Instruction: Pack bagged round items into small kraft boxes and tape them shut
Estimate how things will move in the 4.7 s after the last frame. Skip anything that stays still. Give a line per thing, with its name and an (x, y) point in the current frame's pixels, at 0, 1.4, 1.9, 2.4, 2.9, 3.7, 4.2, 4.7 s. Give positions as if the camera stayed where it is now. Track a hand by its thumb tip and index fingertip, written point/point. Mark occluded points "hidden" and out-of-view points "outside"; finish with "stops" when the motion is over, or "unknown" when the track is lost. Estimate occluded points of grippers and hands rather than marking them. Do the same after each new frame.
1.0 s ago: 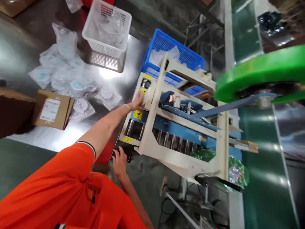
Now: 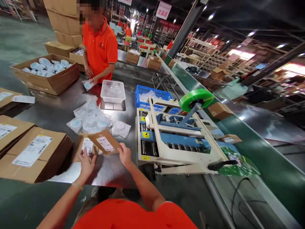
small kraft box: (105, 142) (114, 168) (110, 167) (111, 161) (115, 159) (122, 157) stops
bagged round item: (121, 128) (121, 128) (121, 128) (121, 128) (120, 129) (120, 157) (123, 157) (121, 157)
right hand: (117, 148)/(115, 147) (117, 167)/(115, 159) (104, 182)/(115, 159) (115, 166)/(115, 154) (120, 126)/(121, 121) (120, 159)/(118, 158) (128, 157)/(125, 155) (128, 162)/(126, 163)

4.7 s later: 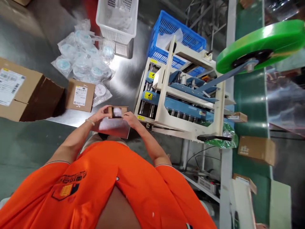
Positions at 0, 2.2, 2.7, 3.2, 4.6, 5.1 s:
small kraft box: (80, 96) (112, 115) (114, 117) (118, 113) (113, 113) (120, 112)
bagged round pink item: (101, 92) (101, 92) (101, 92) (101, 92) (121, 89) (118, 111)
left hand: (115, 113)/(113, 108) (103, 114)/(105, 113) (118, 107)/(119, 108) (115, 117)/(114, 114) (112, 119)/(110, 105) (120, 118)/(120, 111)
right hand: (123, 118)/(121, 118) (119, 114)/(118, 114) (110, 126)/(108, 126) (116, 117)/(121, 108) (122, 98)/(119, 94) (115, 109)/(115, 110)

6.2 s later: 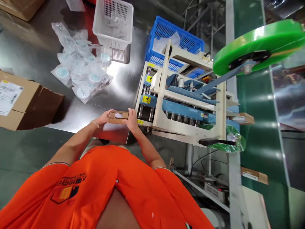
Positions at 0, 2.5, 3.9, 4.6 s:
small kraft box: hidden (40, 111) (106, 115) (106, 118)
left hand: (116, 119)/(117, 112) (29, 132)/(17, 131) (106, 110)/(107, 106) (105, 126)/(105, 124)
right hand: (123, 119)/(124, 111) (52, 93)/(53, 91) (105, 123)/(101, 123) (108, 120)/(107, 121)

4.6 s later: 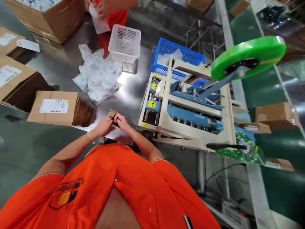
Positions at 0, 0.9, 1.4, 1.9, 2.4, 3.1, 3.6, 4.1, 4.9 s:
small kraft box: (114, 118) (109, 116) (111, 119) (120, 117) (122, 117) (119, 116) (121, 116) hidden hidden
bagged round item: (97, 95) (97, 95) (96, 93) (117, 115) (122, 116) (119, 116) hidden hidden hidden
left hand: (114, 125)/(113, 124) (109, 123)/(104, 111) (110, 125)/(108, 113) (123, 120)/(116, 110) (121, 121)/(121, 119) (117, 119)/(116, 113) (122, 120)/(116, 110) unknown
right hand: (117, 120)/(115, 121) (113, 111)/(111, 110) (98, 97)/(96, 95) (122, 122)/(117, 119) (128, 113)/(126, 113) (124, 120)/(123, 117) (126, 119)/(123, 115) (137, 141)/(135, 136) (70, 95)/(71, 95)

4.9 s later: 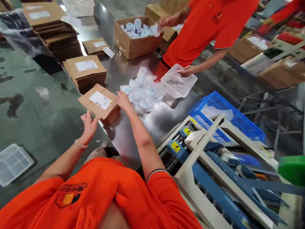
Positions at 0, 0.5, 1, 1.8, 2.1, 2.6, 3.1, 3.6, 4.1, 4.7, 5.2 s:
small kraft box: (99, 101) (140, 117) (141, 138) (149, 141) (143, 137) (134, 128) (133, 129) (139, 137) (143, 135) stops
bagged round blue item: hidden hidden (146, 103) (146, 103) (146, 103) (146, 103) (146, 116) (145, 132) (140, 136) (140, 137) (141, 135)
left hand: (99, 116)/(93, 111) (121, 123)/(120, 112) (140, 132)/(136, 132) (142, 140)/(140, 139) (145, 139)/(143, 127) (127, 133)/(131, 121) (124, 134)/(131, 124) (141, 138)/(142, 132) (138, 140)/(138, 138) (137, 136)/(141, 132) (139, 136)/(139, 132)
right hand: (114, 95)/(114, 95) (153, 123)/(152, 122) (141, 145)/(140, 138) (144, 139)/(141, 140) (135, 144)/(146, 134) (143, 119)/(141, 119) unknown

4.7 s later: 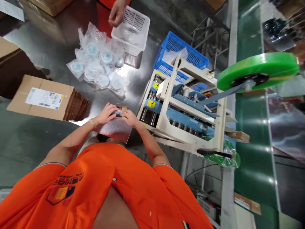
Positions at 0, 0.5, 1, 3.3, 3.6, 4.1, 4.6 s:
small kraft box: (42, 98) (42, 98) (42, 98) (118, 111) (122, 115) (119, 114) (120, 112)
left hand: (115, 114)/(117, 109) (118, 113)/(116, 109) (122, 117)/(117, 105) (116, 103)/(111, 108) (125, 106)/(125, 105) (114, 113)/(112, 113) unknown
right hand: (121, 116)/(120, 117) (124, 112)/(124, 110) (125, 113)/(124, 109) (125, 113)/(122, 108) (114, 120)/(111, 121) (112, 118)/(115, 115) (113, 117)/(117, 117)

